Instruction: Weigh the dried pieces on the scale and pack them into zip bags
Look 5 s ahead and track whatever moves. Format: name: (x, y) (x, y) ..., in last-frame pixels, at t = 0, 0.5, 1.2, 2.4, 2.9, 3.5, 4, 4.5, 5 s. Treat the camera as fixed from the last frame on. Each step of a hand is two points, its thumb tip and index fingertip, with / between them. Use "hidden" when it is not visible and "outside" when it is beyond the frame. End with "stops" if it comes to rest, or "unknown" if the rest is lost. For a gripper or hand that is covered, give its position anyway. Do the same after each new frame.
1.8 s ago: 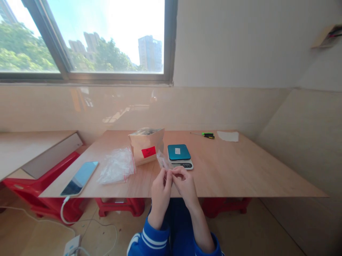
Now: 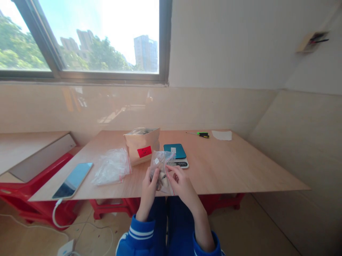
clear zip bag: (162, 171) (164, 171) (157, 166) (144, 167) (151, 168) (153, 169) (157, 166) (158, 163) (157, 160)
pale dried slice: (162, 178) (166, 177) (163, 166) hidden hidden hidden hidden hidden hidden
bunch of brown dried pieces: (159, 183) (158, 181) (158, 178) (142, 177) (151, 178) (162, 173) (162, 175) (171, 168) (172, 152)
left hand: (159, 169)/(160, 168) (158, 171)/(163, 167) (150, 167)/(156, 164) (135, 167)/(140, 164) (144, 168)/(146, 164) (146, 170)/(150, 166) (150, 171)/(149, 167) (151, 167)/(150, 165) (154, 167)/(152, 165)
right hand: (168, 173)/(164, 167) (165, 180)/(165, 167) (166, 172)/(169, 162) (148, 134)/(144, 134) (155, 173)/(155, 164) (158, 174)/(159, 166) (154, 175)/(153, 166) (163, 166)/(163, 163) (175, 151)/(175, 149)

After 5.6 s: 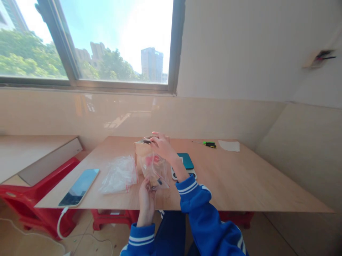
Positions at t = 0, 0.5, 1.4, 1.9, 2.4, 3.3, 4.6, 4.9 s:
clear zip bag: (156, 172) (156, 171) (159, 166) (118, 169) (121, 171) stops
small dark dried piece: (160, 181) (159, 181) (170, 166) (151, 140) hidden hidden hidden hidden
left hand: (151, 179)/(152, 176) (148, 180)/(149, 175) (152, 178)/(147, 167) (111, 184)/(96, 177) (128, 176)/(120, 173) (146, 169)/(139, 161) (149, 180)/(151, 181) (148, 180)/(151, 181)
right hand: (150, 143)/(148, 143) (155, 142)/(153, 145) (166, 169)/(167, 165) (149, 139)/(147, 138) (154, 138)/(151, 143) (203, 151)/(200, 152) (210, 165)/(207, 166) (209, 159)/(205, 162)

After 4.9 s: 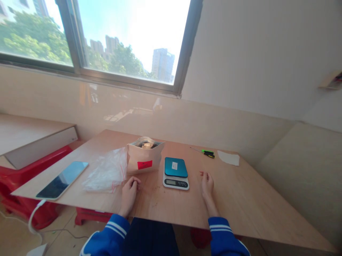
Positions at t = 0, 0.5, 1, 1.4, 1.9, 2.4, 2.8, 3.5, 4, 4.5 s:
tan dried slice with dark edge: hidden hidden (145, 142) (189, 145) (196, 176) (198, 176) (197, 175) (197, 178) (198, 178) (191, 163)
right hand: (204, 170)/(200, 173) (145, 142)/(145, 143) (144, 144)/(142, 143) (192, 143)/(192, 143) (195, 177)/(191, 174) (181, 181)/(178, 185) (200, 177)/(200, 174) (198, 178)/(201, 177) (197, 179)/(201, 176) (190, 162)/(189, 157)

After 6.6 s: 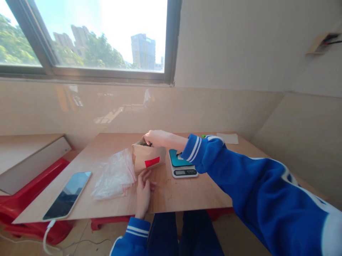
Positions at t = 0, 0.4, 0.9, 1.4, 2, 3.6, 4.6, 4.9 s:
dark brown dried pieces: hidden (153, 133) (180, 153) (180, 157) (182, 158) stops
brown dried slice: hidden hidden hidden hidden hidden hidden (149, 145) (156, 137)

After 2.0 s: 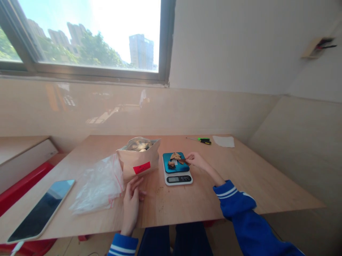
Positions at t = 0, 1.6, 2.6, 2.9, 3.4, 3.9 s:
brown dried slice: hidden hidden (138, 151) (144, 143) (169, 152) (171, 157)

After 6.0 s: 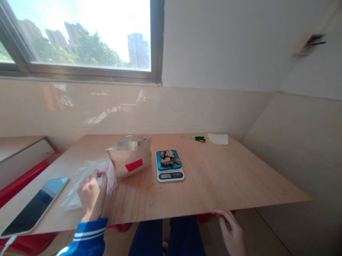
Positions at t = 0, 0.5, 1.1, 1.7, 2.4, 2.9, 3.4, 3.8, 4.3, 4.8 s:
clear zip bag: (97, 180) (101, 184) (146, 189) (148, 188) (150, 185) (149, 186) (149, 189) (150, 189) (150, 190) (147, 194)
tan dried slice with dark edge: (169, 154) (169, 154) (169, 154) (169, 154) (169, 154) (167, 155) (173, 156) (173, 156) (166, 154) (151, 189)
dark brown dried pieces: (169, 162) (169, 162) (169, 162) (169, 162) (152, 177) (149, 187) (151, 189) (152, 190) (152, 190) (149, 201)
brown dried slice: (164, 154) (164, 154) (164, 154) (164, 154) (164, 154) (163, 155) (170, 156) (168, 157) (160, 155) (147, 188)
left hand: (104, 175)/(103, 175) (101, 186)/(94, 183) (136, 189)/(134, 181) (143, 184)/(140, 188) (139, 175)/(140, 183) (134, 180)/(134, 188) (134, 181)/(136, 188) (136, 179)/(138, 188) (136, 179)/(137, 188) (131, 184)/(133, 190)
right hand: (218, 213)/(213, 214) (185, 203)/(178, 204) (168, 170)/(165, 168) (170, 164)/(168, 161) (157, 173)/(143, 173) (161, 155)/(163, 149) (170, 159)/(168, 152) (173, 157)/(172, 152) (164, 157)/(166, 150) (149, 184)/(143, 172)

